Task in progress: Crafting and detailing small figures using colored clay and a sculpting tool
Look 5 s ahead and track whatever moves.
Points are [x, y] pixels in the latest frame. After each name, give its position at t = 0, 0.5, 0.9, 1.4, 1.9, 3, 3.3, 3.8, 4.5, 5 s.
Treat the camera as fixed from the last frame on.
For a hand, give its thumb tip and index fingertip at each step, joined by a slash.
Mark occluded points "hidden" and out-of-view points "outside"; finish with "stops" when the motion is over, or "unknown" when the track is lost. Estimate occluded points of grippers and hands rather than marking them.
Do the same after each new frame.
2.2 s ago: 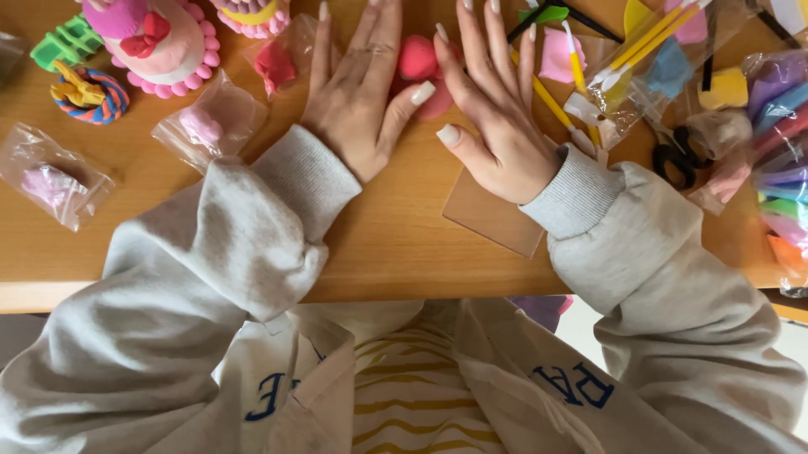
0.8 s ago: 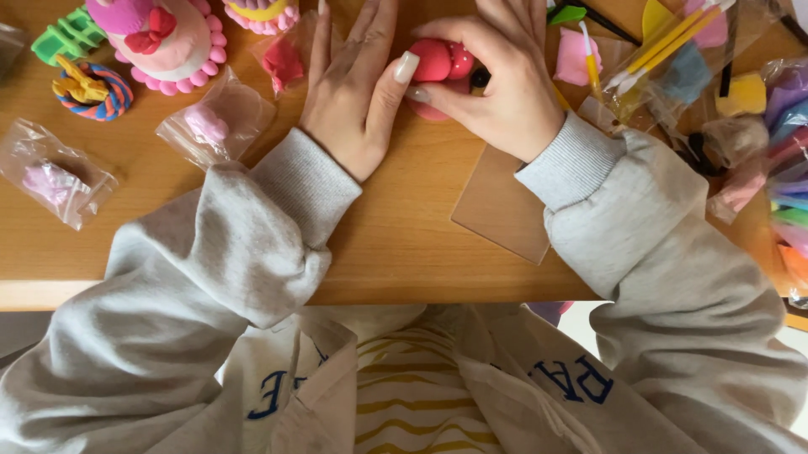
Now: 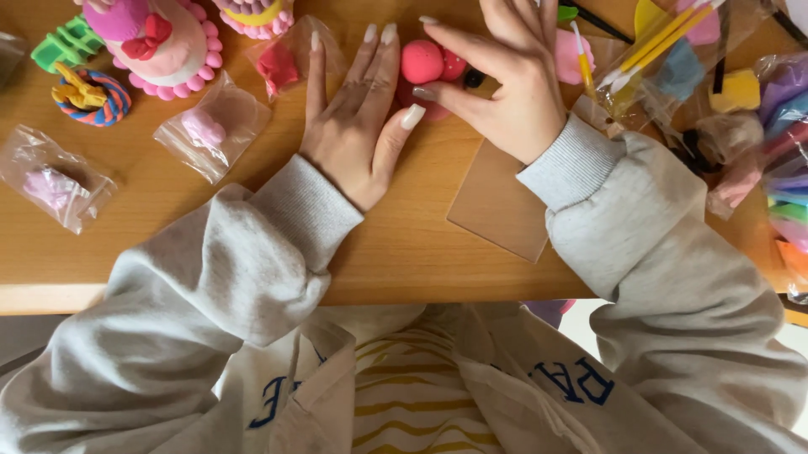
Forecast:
left hand: [415, 115]/[395, 38] [420, 116]/[389, 31] [408, 117]/[370, 37] [418, 127]/[376, 41] [418, 125]/[378, 40] [382, 83]/[352, 7] [387, 82]/[348, 6] [348, 68]/outside [398, 130]/[362, 52] [400, 162]/[373, 97]
right hand: [416, 72]/[424, 26] [418, 79]/[428, 14] [448, 111]/outside [471, 117]/[487, 8] [469, 108]/[421, 47] [471, 82]/[467, 3] [428, 133]/outside [420, 116]/outside [421, 125]/outside [422, 126]/outside

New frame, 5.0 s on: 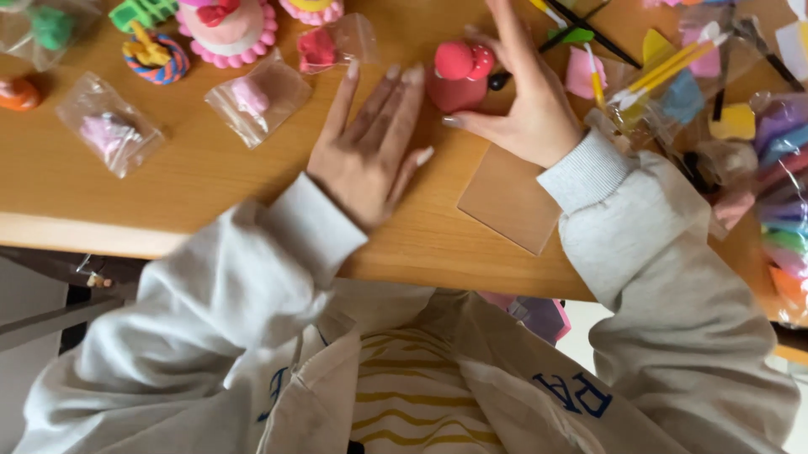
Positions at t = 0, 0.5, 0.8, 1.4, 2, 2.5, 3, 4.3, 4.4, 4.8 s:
pink clay mushroom figure: [460, 74] [460, 74] [460, 74] [460, 74] [462, 70] [463, 72] [488, 104] [495, 182] stops
clear square acrylic plate: [510, 201] [510, 201] [521, 179] [494, 200] stops
left hand: [429, 142]/[413, 79] [290, 121]/[265, 83] [360, 125]/[353, 86] [462, 133]/[441, 4] [455, 125]/outside [455, 120]/outside [486, 154]/[471, 17] [487, 218]/[479, 107] [487, 217]/[480, 110] [498, 185]/[522, 140]
right hand: [448, 118]/outside [633, 29]/outside [530, 221]/[543, 148] [515, 106]/[530, 31] [528, 34]/outside outside [624, 46]/[545, 27] [541, 241]/[566, 162] [538, 243]/[564, 162] [542, 228]/[552, 142]

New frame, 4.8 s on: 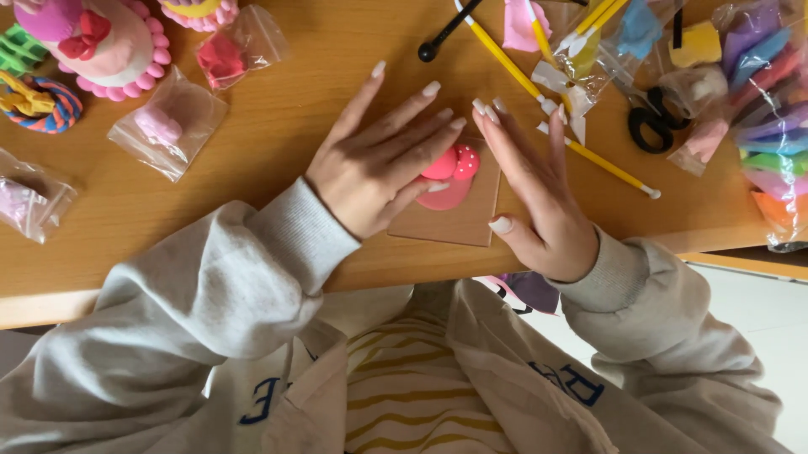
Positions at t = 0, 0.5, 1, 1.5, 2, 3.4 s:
left hand: [444, 175]/[458, 123] [437, 182]/[433, 103] [411, 144]/[422, 107] [390, 111]/[393, 48] [389, 114]/[395, 48] [441, 247]/[409, 159]
right hand: [491, 221]/[490, 120] [480, 199]/[450, 133] [449, 156]/[443, 114] [434, 177]/[409, 139] [434, 169]/[406, 135] [468, 217]/[468, 134]

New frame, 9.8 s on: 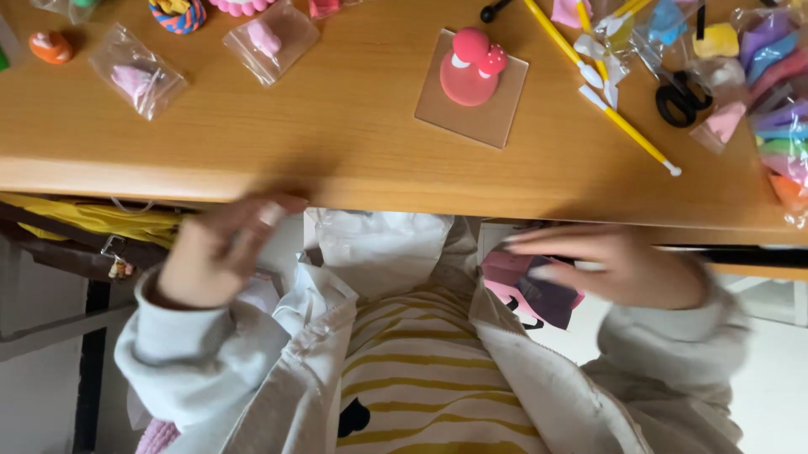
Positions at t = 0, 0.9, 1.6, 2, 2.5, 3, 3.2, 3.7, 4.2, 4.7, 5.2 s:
zip bag of white clay: [376, 247] [427, 281] [421, 273] [417, 278] [430, 271] [409, 273] [406, 274] [406, 276] [425, 273] [437, 262] [455, 261]
left hand: [265, 202]/[290, 204] [397, 274]/[397, 272] [421, 250]/[413, 255] [428, 261]/[423, 258] [431, 249]/[422, 251] [422, 243]/[417, 245] [423, 243]/[417, 247] [424, 248]/[418, 250] [431, 265]/[424, 250] [418, 243]/[406, 250] [458, 233]/[453, 236]
right hand: [559, 262]/[525, 240] [486, 276]/[478, 274] [457, 275]/[457, 262] [438, 269]/[442, 258] [443, 291]/[445, 292] [414, 263]/[413, 265] [418, 267]/[420, 272] [422, 268]/[421, 270] [442, 253]/[439, 251] [496, 230]/[491, 226] [526, 240]/[511, 234]

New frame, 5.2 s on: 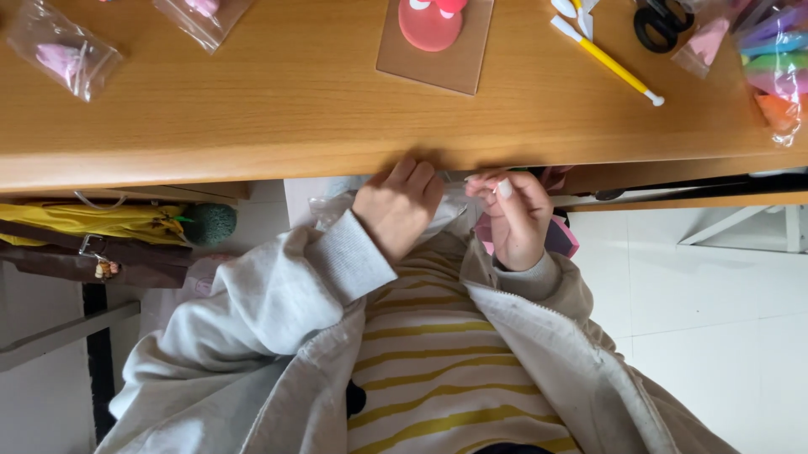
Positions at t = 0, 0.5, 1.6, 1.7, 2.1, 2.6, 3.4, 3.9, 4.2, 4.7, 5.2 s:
zip bag of white clay: [436, 217] [397, 229] [385, 236] [377, 238] [366, 233] [374, 228] [396, 209] stops
left hand: [435, 187]/[430, 191] [384, 217]/[385, 195] [368, 218]/[365, 226] [356, 222]/[351, 224] [320, 222]/[313, 219] [316, 224]/[311, 225] outside outside outside outside unknown
right hand: [506, 187]/[490, 183] [465, 180]/[450, 175] [401, 220]/[398, 219] [403, 219]/[400, 218] [415, 211]/[412, 208] [436, 197]/[432, 193] [414, 55]/[413, 49] [423, 80]/[387, 19] [454, 58]/outside [451, 51]/outside [427, 67]/outside

